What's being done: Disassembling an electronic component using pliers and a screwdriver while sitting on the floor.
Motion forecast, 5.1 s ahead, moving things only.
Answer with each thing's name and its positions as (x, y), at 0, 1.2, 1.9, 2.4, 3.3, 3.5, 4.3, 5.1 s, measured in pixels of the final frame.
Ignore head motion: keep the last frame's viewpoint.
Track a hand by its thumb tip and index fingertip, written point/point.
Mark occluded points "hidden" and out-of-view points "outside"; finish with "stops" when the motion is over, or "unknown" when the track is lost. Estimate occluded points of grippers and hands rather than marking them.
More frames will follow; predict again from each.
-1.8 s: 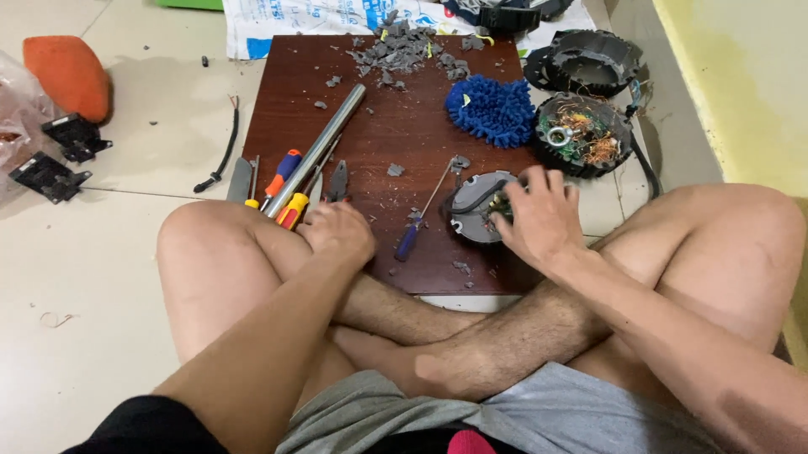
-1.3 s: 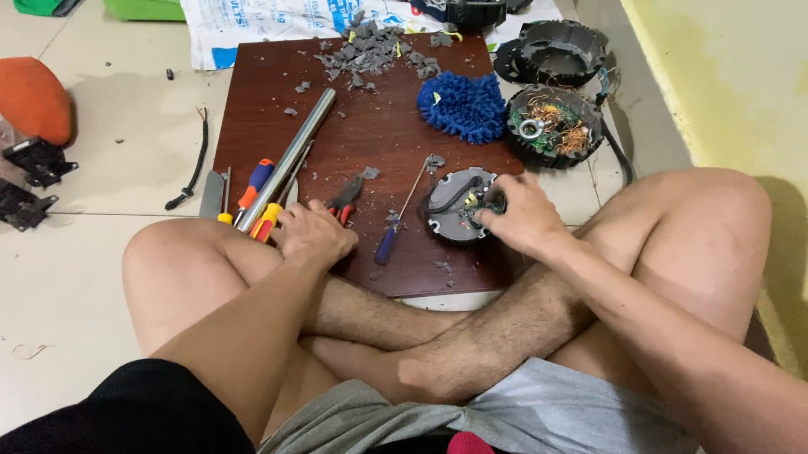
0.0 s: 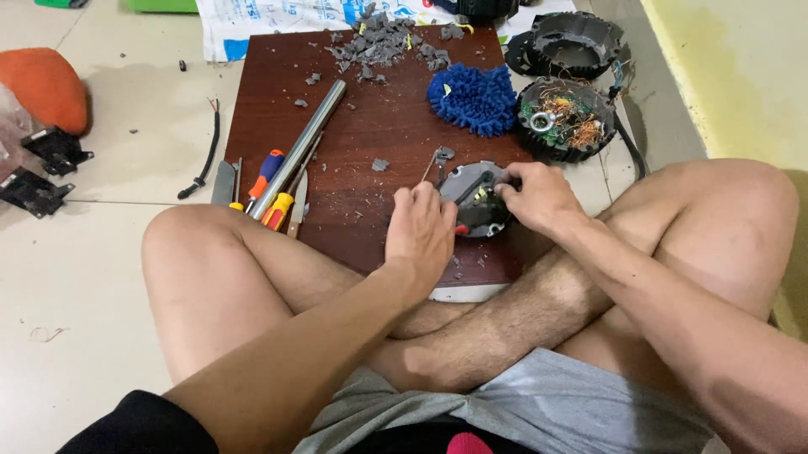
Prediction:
red and black pliers: (454, 219) (452, 221) (441, 210) (440, 211) (452, 232) (455, 235) (446, 250) (454, 280)
round gray-filled motor housing: (477, 199) (471, 196) (473, 195) (472, 194) (476, 210) (477, 216) (474, 214) (475, 207)
left hand: (439, 233)/(434, 212) (440, 247)/(431, 238) (425, 227)/(416, 187) (430, 235)/(421, 192) (472, 261)/(445, 247) (472, 270)/(446, 245) (460, 265)/(441, 244) (469, 277)/(469, 291)
right hand: (500, 188)/(501, 183) (507, 193)/(497, 187) (486, 210)/(488, 189) (487, 210)/(494, 187) (500, 184)/(507, 172) (503, 188)/(507, 177) (488, 214)/(505, 181) (505, 177)/(514, 185)

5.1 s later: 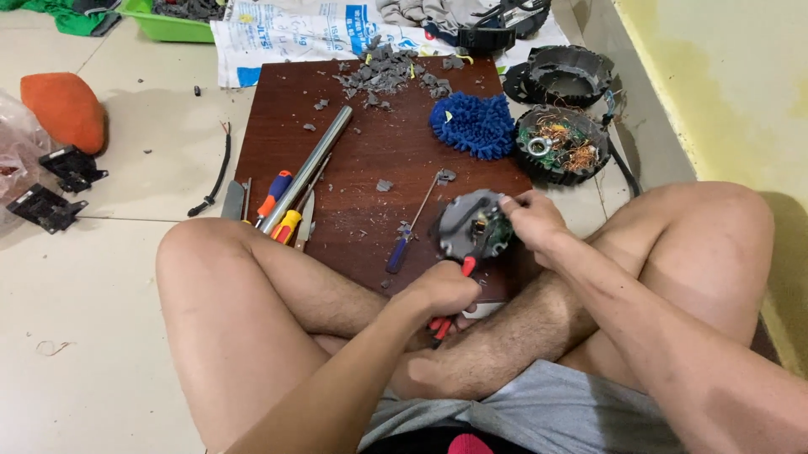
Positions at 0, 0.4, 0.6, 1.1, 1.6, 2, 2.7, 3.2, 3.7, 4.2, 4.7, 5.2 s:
red and black pliers: (454, 296) (448, 249) (434, 239) (371, 218) (365, 226) stops
round gray-filled motor housing: (475, 226) (485, 200) stops
small dark electronic part: hidden hidden hidden (454, 244) (446, 259) (442, 266) (440, 274) (443, 272) (445, 258) (439, 246) (441, 238) (444, 271)
left hand: (470, 294)/(470, 308) (431, 265)/(426, 253) (414, 254)/(412, 236) (391, 229)/(372, 220) (433, 258)/(436, 264) (429, 263)/(435, 265) (431, 269)/(440, 278) (431, 278)/(443, 282) (411, 256)/(433, 264) (404, 254)/(420, 264) (420, 268)/(428, 257) (437, 274)/(439, 271)
right hand: (503, 197)/(512, 205) (497, 208)/(499, 186) (483, 213)/(481, 196) (446, 250)/(454, 241) (439, 272)/(443, 266) (440, 271)/(441, 266) (444, 276)/(449, 276) (442, 268)/(451, 269) (445, 265)/(445, 259) (435, 243)/(452, 261) (433, 250)/(426, 232) (447, 278)/(440, 260)

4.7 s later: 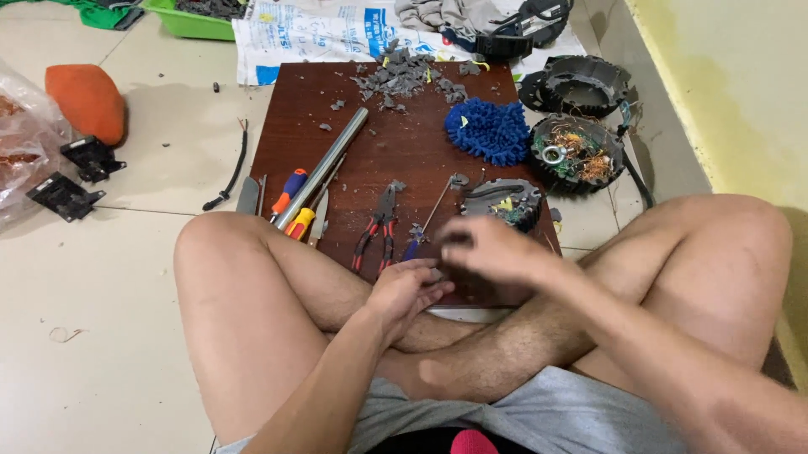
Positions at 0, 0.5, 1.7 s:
small dark electronic part: (452, 243) (454, 277) (449, 271)
left hand: (430, 273)/(438, 262) (446, 279)/(448, 276) (438, 268)/(442, 271)
right hand: (444, 255)/(438, 238) (458, 284)/(451, 265) (443, 282)/(448, 272)

